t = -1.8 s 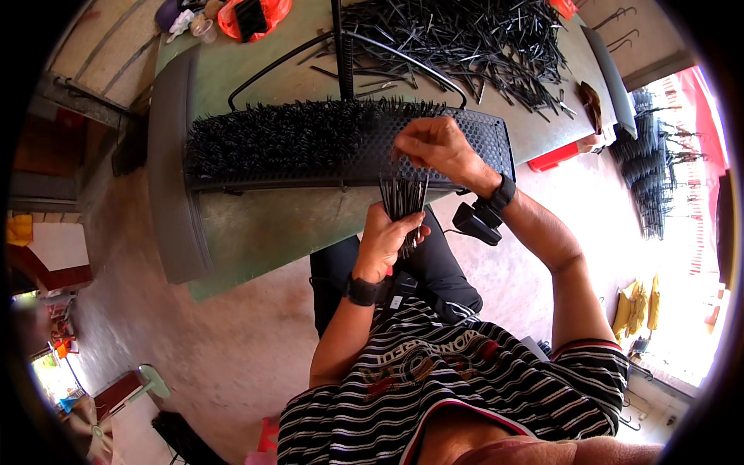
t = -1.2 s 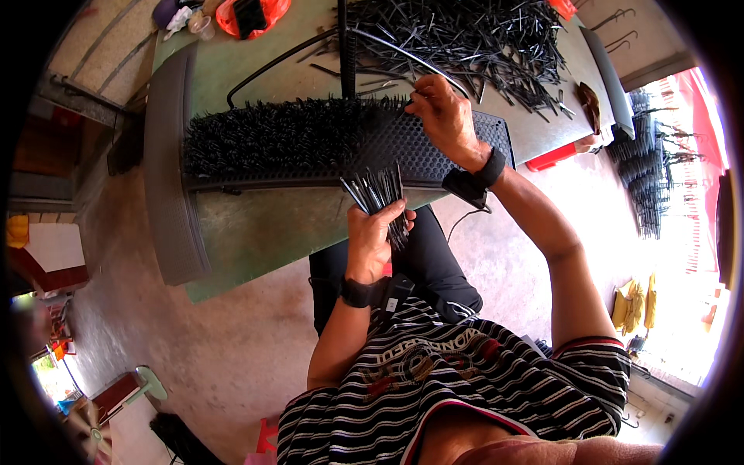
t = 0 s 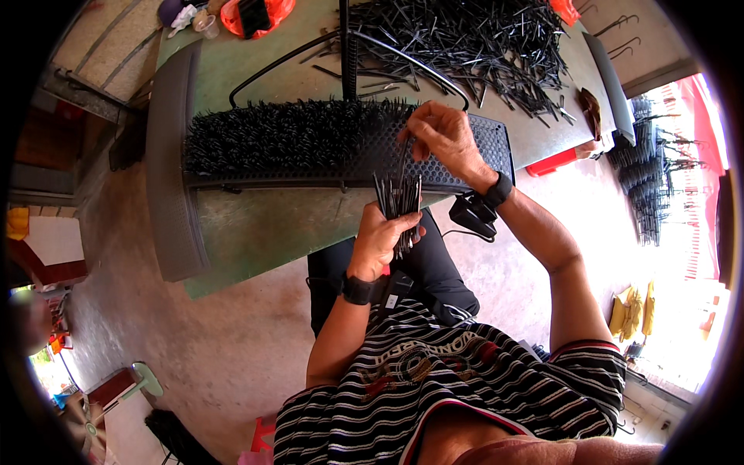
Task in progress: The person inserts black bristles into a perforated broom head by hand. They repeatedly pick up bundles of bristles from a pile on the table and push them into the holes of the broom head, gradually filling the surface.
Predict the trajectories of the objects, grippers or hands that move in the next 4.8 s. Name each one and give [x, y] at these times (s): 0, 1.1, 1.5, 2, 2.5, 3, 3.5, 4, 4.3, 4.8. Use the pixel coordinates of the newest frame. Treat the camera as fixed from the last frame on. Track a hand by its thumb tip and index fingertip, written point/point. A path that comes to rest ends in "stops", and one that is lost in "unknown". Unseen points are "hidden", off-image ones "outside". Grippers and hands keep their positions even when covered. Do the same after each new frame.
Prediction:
bundle of black bristles: [400, 207] [387, 201] [397, 201] [404, 204] [390, 204] [383, 203] [415, 229] [392, 206] [361, 195] [371, 197]
left hand: [420, 217]/[417, 202] [407, 204]/[406, 191] [418, 206]/[416, 196] [422, 215]/[424, 204] [410, 212]/[409, 194] [405, 205]/[403, 192] [439, 227]/[440, 215] [403, 210]/[408, 191] [371, 176]/[376, 175] [394, 199]/[393, 185]
right hand: [412, 123]/[410, 124] [397, 160]/[395, 142] [399, 198]/[397, 173] [409, 168]/[404, 160] [429, 97]/[431, 93] [401, 118]/[400, 113] [419, 212]/[395, 198] [390, 241]/[396, 241] [402, 207]/[390, 215] [420, 171]/[410, 166]

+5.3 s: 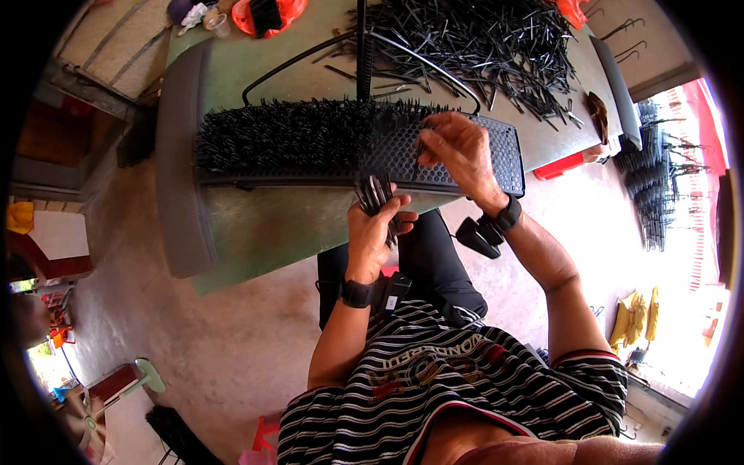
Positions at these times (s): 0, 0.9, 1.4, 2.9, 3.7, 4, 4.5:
right hand: [424, 135]/[424, 124] [408, 124]/[413, 120] [436, 108]/[442, 97] [430, 117]/[434, 113] [444, 108]/[453, 100] [436, 106]/[444, 102] [426, 202]/[412, 191]

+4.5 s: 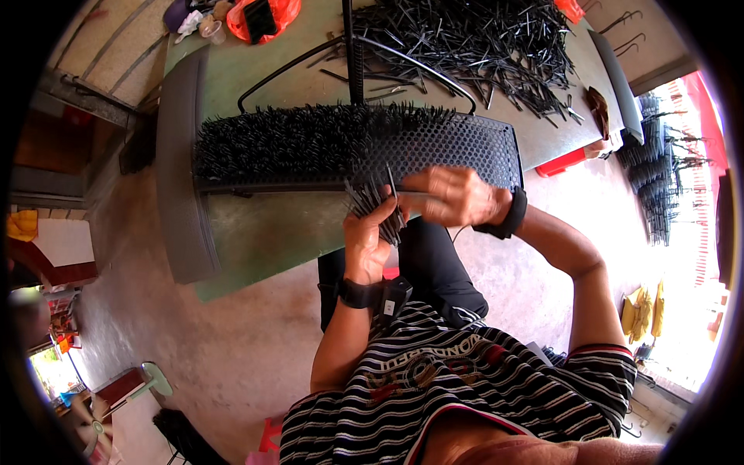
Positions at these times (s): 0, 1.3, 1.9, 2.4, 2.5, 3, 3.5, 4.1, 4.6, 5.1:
right hand: [420, 206]/[405, 195] [407, 117]/[414, 108] [393, 145]/[399, 137] [392, 160]/[393, 158] [401, 133]/[399, 130] [395, 124]/[396, 118] [392, 158]/[395, 157] [394, 126]/[395, 113] [393, 164]/[393, 159] [391, 130]/[394, 118]

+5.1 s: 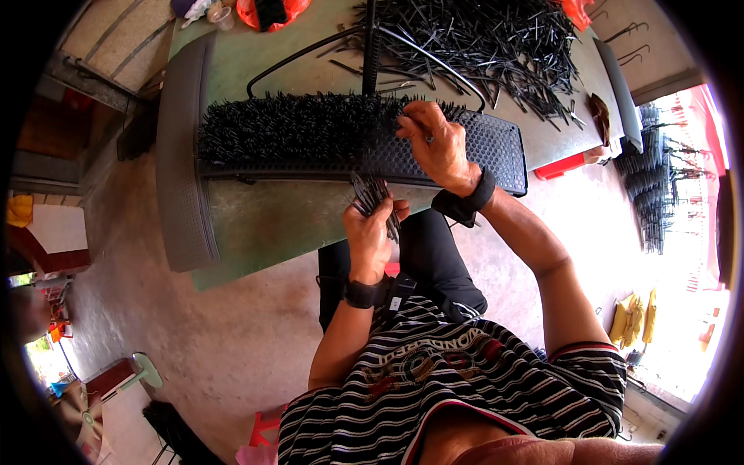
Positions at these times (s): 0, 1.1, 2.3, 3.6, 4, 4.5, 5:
right hand: [404, 122]/[408, 111] [398, 125]/[403, 114] [387, 136]/[391, 128] [381, 147]/[385, 141] [401, 174]/[405, 180] [416, 117]/[423, 99] [404, 125]/[405, 121]

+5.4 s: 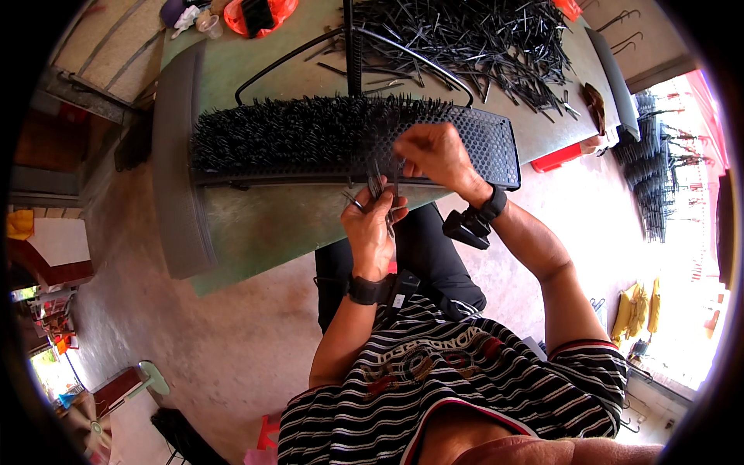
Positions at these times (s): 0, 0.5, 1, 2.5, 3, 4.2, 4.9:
bundle of black bristles: [375, 192] [367, 193] [368, 193] [368, 200] [364, 202] [355, 202] [369, 213]
left hand: [388, 190]/[386, 181] [378, 194]/[378, 184] [376, 193]/[375, 188] [381, 192]/[381, 185] [383, 199]/[390, 191] [360, 205]/[363, 194] [368, 208]/[371, 193]
right hand: [398, 146]/[398, 147] [404, 122]/[402, 112] [401, 125]/[398, 114] [388, 162]/[392, 163] [388, 133]/[394, 116] [364, 152]/[367, 144] [395, 135]/[397, 122]

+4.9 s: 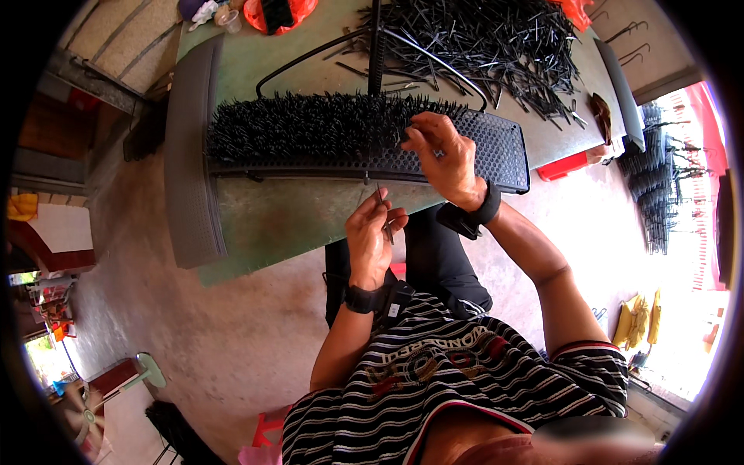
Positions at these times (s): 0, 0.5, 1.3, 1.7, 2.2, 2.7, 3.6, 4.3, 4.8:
left hand: [383, 204]/[385, 190] [378, 204]/[368, 184] [384, 208]/[367, 188] [371, 210]/[352, 188] [332, 167]/[309, 165] [304, 151]/[290, 148] [438, 145]/[443, 130] [443, 150]/[443, 134] [444, 151]/[444, 133]
right hand: [413, 133]/[416, 120] [399, 152]/[399, 142] [392, 162]/[383, 153] [434, 144]/[432, 124] [505, 183]/[516, 160] [488, 187]/[505, 160] [508, 52]/[526, 45] [416, 110]/[384, 66] [408, 72]/[398, 52]

